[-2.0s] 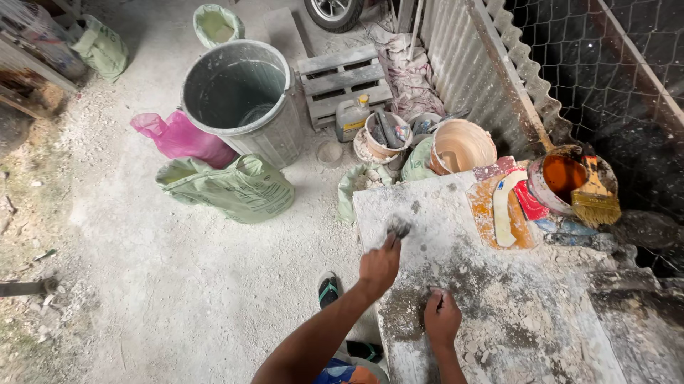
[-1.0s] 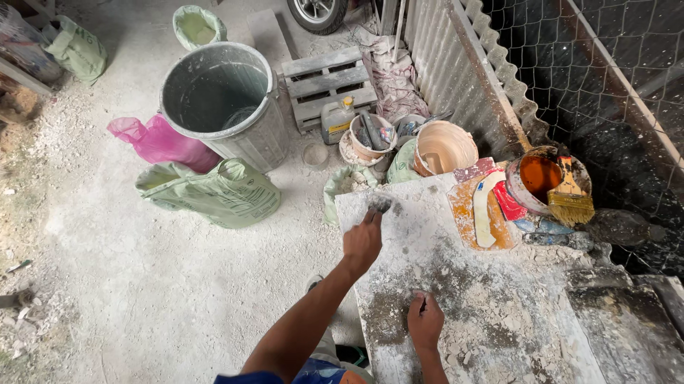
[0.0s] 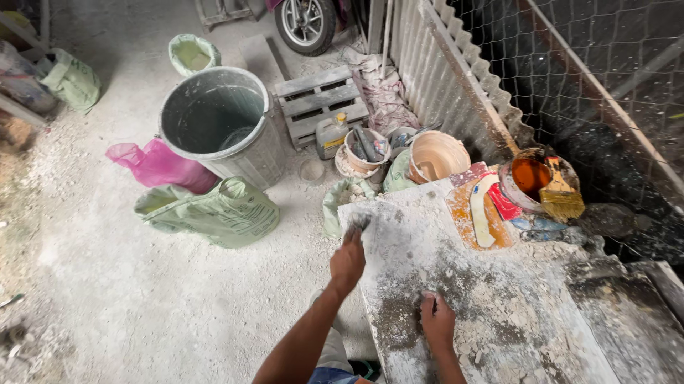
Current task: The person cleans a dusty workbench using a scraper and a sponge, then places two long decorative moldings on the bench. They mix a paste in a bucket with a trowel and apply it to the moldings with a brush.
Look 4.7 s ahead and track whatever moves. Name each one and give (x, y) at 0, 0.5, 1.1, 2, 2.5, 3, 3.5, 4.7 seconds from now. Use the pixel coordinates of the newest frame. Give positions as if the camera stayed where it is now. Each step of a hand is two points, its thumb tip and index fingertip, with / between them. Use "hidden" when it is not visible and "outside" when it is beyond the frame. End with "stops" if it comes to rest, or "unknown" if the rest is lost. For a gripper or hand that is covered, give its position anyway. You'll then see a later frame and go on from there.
small metal putty knife: (358, 225) (380, 233) (461, 247) (459, 279) (497, 268) (515, 245) (502, 225) (465, 192)
wide orange plastic scraper: (477, 217) (477, 217) (477, 217) (477, 217) (477, 217) (477, 217) (485, 218) (425, 254)
curved cream plastic strip: (478, 210) (478, 210) (478, 210) (478, 210) (478, 210) (478, 210) (478, 210) (477, 185)
left hand: (357, 243)/(356, 227) (361, 243)/(370, 229) (437, 239)/(454, 245) (441, 277)/(449, 265) (452, 221)/(446, 213) (477, 219)/(458, 215) (484, 214)/(472, 213) (431, 240)/(424, 228)
right hand: (428, 293)/(423, 289) (507, 375)/(495, 367) outside (455, 284)/(436, 282) (479, 272)/(473, 285) (506, 245)/(516, 244) (499, 239)/(508, 236) (466, 204)/(474, 195)

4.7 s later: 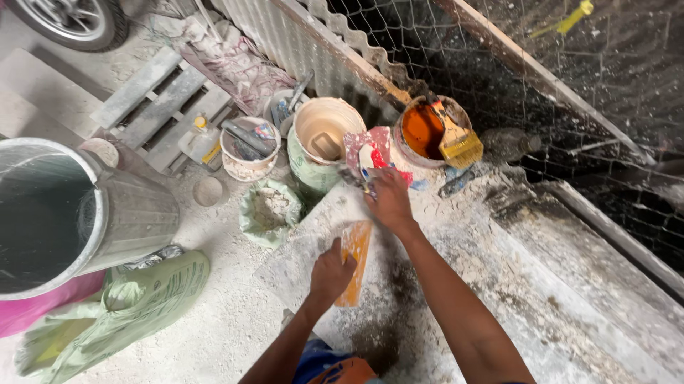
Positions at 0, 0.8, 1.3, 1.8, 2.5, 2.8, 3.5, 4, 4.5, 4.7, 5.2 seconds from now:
small metal putty knife: (359, 181) (343, 166) (385, 175) (396, 194) stops
wide orange plastic scraper: (353, 262) (337, 266) (284, 229) (322, 253) (474, 223) (529, 281) (493, 301) (549, 342) outside (445, 326) outside
curved cream plastic strip: (367, 160) (366, 167) (377, 180) (390, 205) stops
left hand: (351, 254)/(338, 240) (331, 257)/(324, 239) (277, 226)/(275, 220) (325, 246)/(327, 218) (476, 241)/(472, 229) (537, 296)/(531, 288) (515, 298)/(508, 290) (503, 265)/(495, 255) outside (461, 323)/(440, 320) outside
right hand: (366, 198)/(369, 184) (354, 178)/(356, 159) (386, 189)/(403, 176) (442, 271)/(454, 259) outside outside outside outside outside outside outside

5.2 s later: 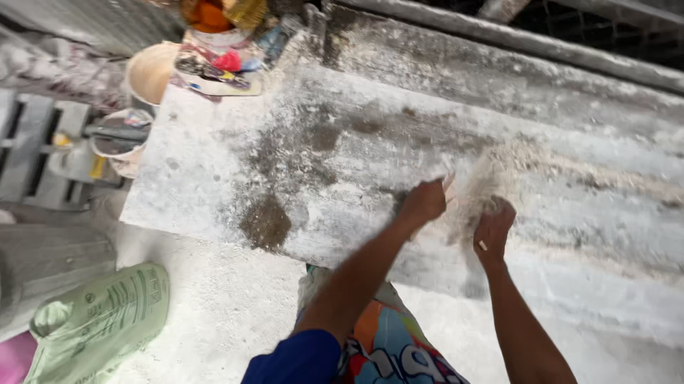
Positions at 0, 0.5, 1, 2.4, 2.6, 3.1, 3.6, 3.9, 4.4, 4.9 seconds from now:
wide orange plastic scraper: (440, 192) (299, 208) (279, 187) (390, 235) (348, 211) (470, 209) (472, 175) (510, 182) (485, 137) (537, 198)
left hand: (442, 191)/(438, 189) (305, 194)/(303, 206) (281, 170)/(282, 176) (390, 224)/(379, 227) (358, 198)/(352, 195) (470, 196)/(473, 194) (477, 160)/(468, 170) (513, 179)/(523, 168) (507, 126)/(499, 125) (527, 185)/(529, 177)
right hand: (484, 210)/(490, 197) (489, 347)/(491, 344) (481, 331)/(480, 327) (554, 312)/(544, 307) (562, 302)/(551, 303) (576, 268)/(594, 261) (574, 268)/(589, 261) (572, 267)/(588, 259) (625, 248)/(639, 237) (637, 239)/(642, 227)

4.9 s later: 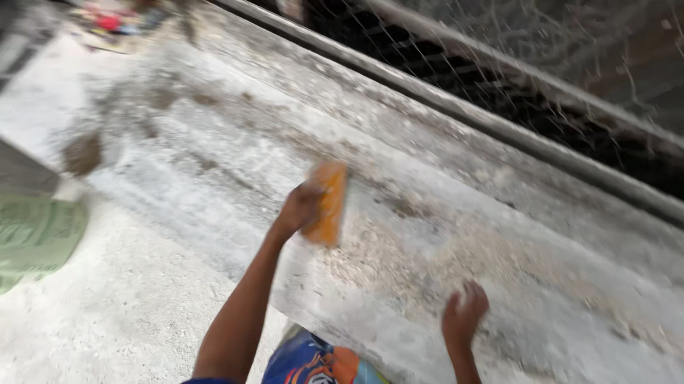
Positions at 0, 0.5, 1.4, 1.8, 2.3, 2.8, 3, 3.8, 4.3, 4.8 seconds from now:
wide orange plastic scraper: (327, 204) (237, 294) (323, 279) (415, 317) (235, 270) (459, 289) (343, 210) (350, 220) (516, 296) (349, 299)
left hand: (313, 186)/(325, 182) (223, 296)/(224, 283) (336, 272)/(326, 252) (420, 309)/(418, 299) (226, 262)/(229, 257) (468, 279)/(469, 265) (335, 203)/(337, 188) (353, 223)/(349, 216) (501, 298)/(507, 282) (350, 292)/(343, 283)
right hand: (454, 290)/(466, 280) (377, 262)/(386, 247) (413, 315)/(428, 296) (441, 330)/(458, 312) (436, 327)/(453, 308) (454, 340)/(473, 327) (451, 338)/(471, 325) outside (582, 379)/(598, 364) outside

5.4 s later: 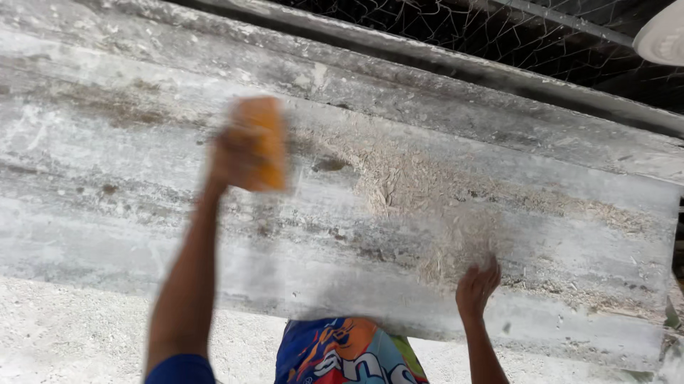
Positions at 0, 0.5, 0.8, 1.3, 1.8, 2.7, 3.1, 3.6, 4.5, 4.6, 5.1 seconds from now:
wide orange plastic scraper: (259, 144) (454, 201) (285, 150) (477, 172) (266, 212) (457, 275) (315, 267) (526, 291) (569, 302) (586, 325) (580, 338)
left hand: (264, 140)/(261, 137) (454, 190)/(448, 188) (286, 141)/(292, 133) (495, 164)/(487, 163) (276, 214)/(257, 211) (458, 263)/(453, 255) (309, 262)/(315, 260) (525, 314)/(511, 303) (575, 303)/(561, 286) (561, 338)/(573, 324) (573, 348)/(582, 344)
right hand: (472, 263)/(487, 250) (476, 271)/(494, 259) (484, 291)/(502, 281) (473, 286)/(491, 274) (487, 294)/(504, 276) (545, 351)/(555, 335) outside (533, 354)/(528, 337) (632, 348)/(629, 335) (644, 345)/(636, 330) outside/(621, 366)

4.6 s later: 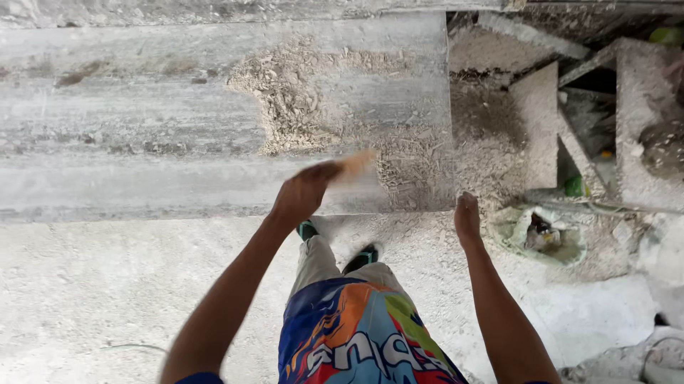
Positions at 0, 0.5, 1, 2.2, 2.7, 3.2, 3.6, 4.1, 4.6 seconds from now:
wide orange plastic scraper: (351, 166) (395, 196) (327, 199) (478, 145) (403, 164) (402, 162) (344, 155) (347, 143) (138, 117)
left hand: (328, 185)/(337, 168) (390, 208)/(397, 202) (320, 211)/(332, 203) (451, 150)/(465, 138) (402, 146)/(391, 132) (407, 145)/(390, 131) (334, 142)/(340, 143) (338, 118)/(335, 113) (149, 103)/(159, 103)
right hand: (459, 186)/(463, 178) (481, 228)/(471, 223) (484, 235)/(476, 230) (496, 230)/(490, 223) (461, 192)/(457, 193) (487, 225)/(478, 221) (459, 189)/(465, 180) (452, 157)/(460, 171) (446, 161)/(482, 163)

